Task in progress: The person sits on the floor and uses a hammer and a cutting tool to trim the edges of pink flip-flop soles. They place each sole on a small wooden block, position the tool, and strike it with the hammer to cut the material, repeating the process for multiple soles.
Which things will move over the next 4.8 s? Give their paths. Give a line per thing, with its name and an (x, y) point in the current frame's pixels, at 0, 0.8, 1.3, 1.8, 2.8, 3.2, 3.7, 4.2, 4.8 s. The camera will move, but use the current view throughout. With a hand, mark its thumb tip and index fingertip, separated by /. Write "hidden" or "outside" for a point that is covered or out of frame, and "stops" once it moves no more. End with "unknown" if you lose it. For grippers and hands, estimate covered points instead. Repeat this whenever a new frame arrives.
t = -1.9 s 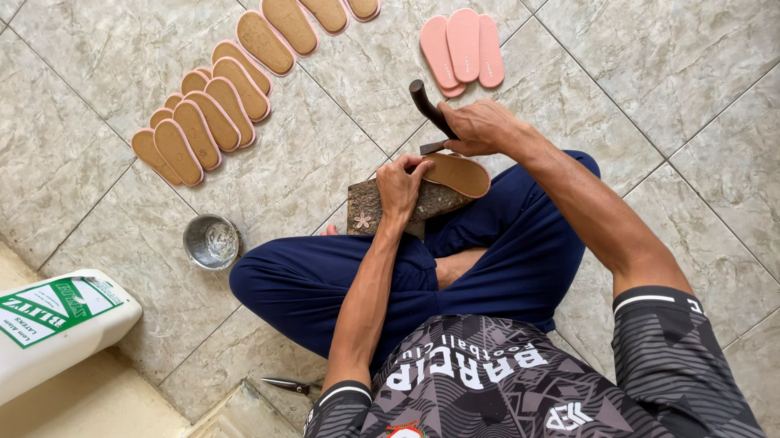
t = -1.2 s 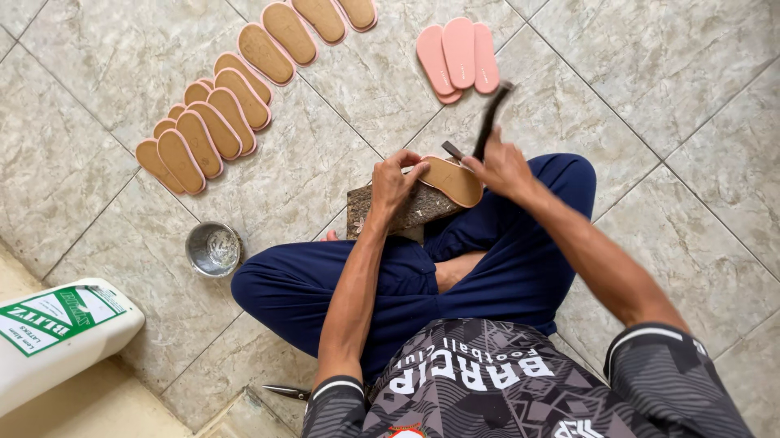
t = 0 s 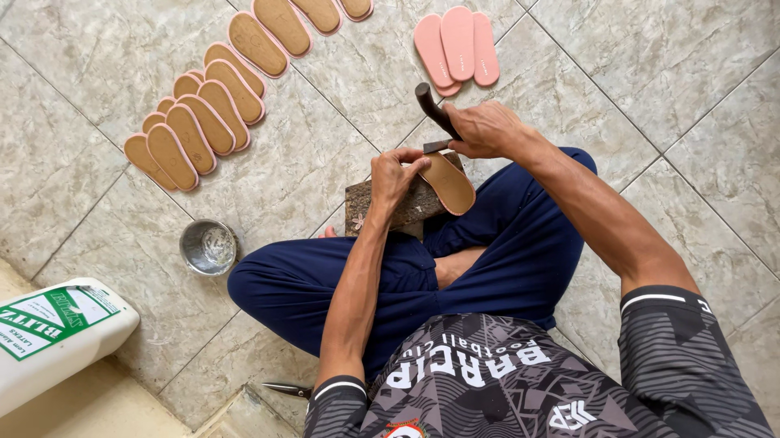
dark hammer with curved handle: (440, 119) (443, 119) (454, 111) (449, 118) (442, 127) (442, 112) (452, 111) (449, 114) (454, 110)
tan sole with pink edging: (447, 183) (447, 184) (440, 188) (441, 189) (440, 190) (438, 189) (432, 187) stops

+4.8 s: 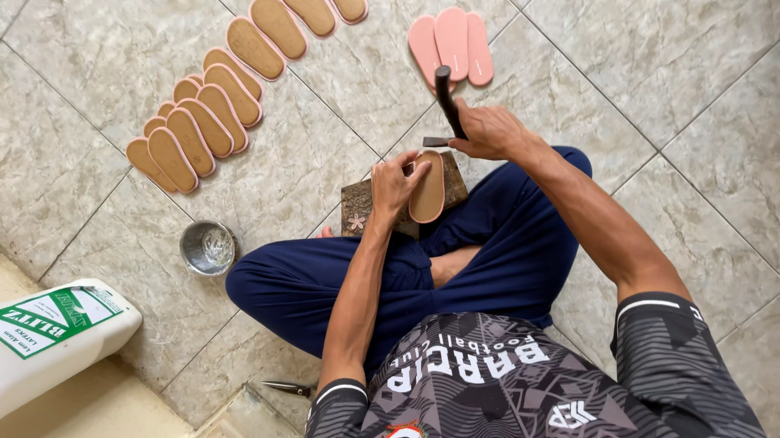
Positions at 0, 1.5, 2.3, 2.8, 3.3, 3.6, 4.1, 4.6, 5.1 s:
dark hammer with curved handle: (450, 109) (503, 165) (497, 141) (458, 128) (467, 129) (479, 118) (476, 121) (458, 112) (459, 113)
left hand: (427, 164)/(415, 153) (452, 189)/(445, 175) (427, 163)/(426, 157) (431, 164)/(423, 148) (433, 163)/(429, 157) (429, 164)/(423, 158) (429, 154)/(424, 150) stops
right hand: (451, 145)/(461, 113) (453, 187)/(482, 162) (459, 163)/(489, 140) (438, 161)/(450, 125) (435, 159)/(453, 134) (444, 142)/(468, 123) (457, 152)/(482, 126) (452, 151)/(473, 126) (455, 153)/(476, 122)

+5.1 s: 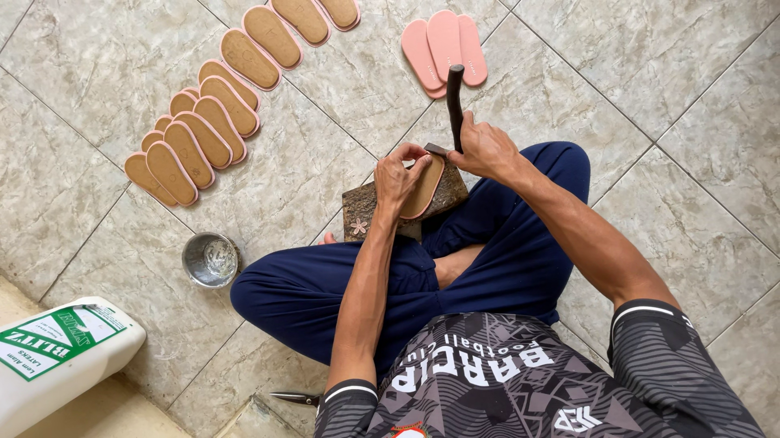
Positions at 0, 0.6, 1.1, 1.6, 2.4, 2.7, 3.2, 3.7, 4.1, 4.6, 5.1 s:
dark hammer with curved handle: (455, 114) (449, 126) (448, 118) (442, 128) (443, 123) (443, 120) (440, 123) (441, 122) (444, 114) (446, 118) (448, 123)
right hand: (452, 153)/(472, 122) (454, 155)/(465, 119) (455, 149)/(465, 120) (453, 145)/(457, 122) (452, 146)/(455, 117) (452, 137)/(454, 113) (450, 147)/(455, 118) (450, 146)/(451, 118) (457, 133)/(456, 108) (457, 144)/(462, 117) (454, 143)/(461, 118)

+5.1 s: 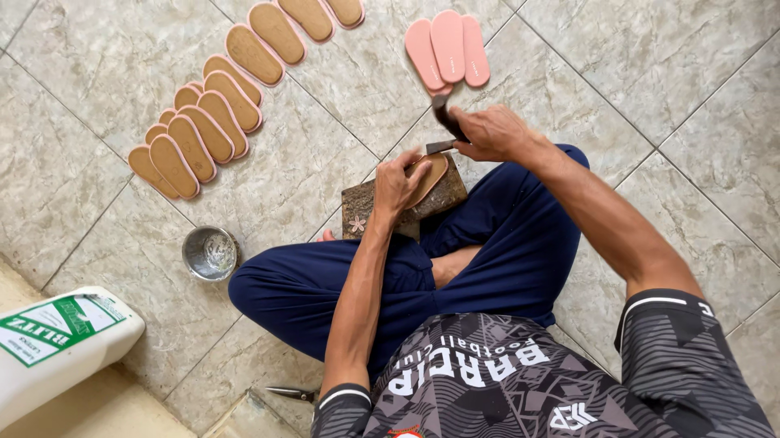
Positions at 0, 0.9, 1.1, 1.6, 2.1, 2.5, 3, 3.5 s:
dark hammer with curved handle: (450, 123) (437, 112) (431, 121) (426, 124) (422, 131) (423, 139) (423, 157) (525, 158)
tan sole with pink edging: (425, 180) (424, 178) (425, 178) (421, 179) (414, 182) (412, 185) (409, 183) (424, 171)
left hand: (429, 163)/(420, 149) (425, 171)/(416, 160) (425, 169)/(417, 162) (419, 177)/(408, 166) (413, 183)/(388, 165) (415, 181)/(391, 174) (415, 184)/(389, 175) (437, 177)/(408, 149)
right hand: (455, 144)/(463, 118) (447, 140)/(455, 112) (445, 146)/(451, 120) (440, 148)/(446, 124) (435, 149)/(441, 128) (432, 162)/(440, 139) (432, 176)/(437, 154) (480, 175)/(501, 168)

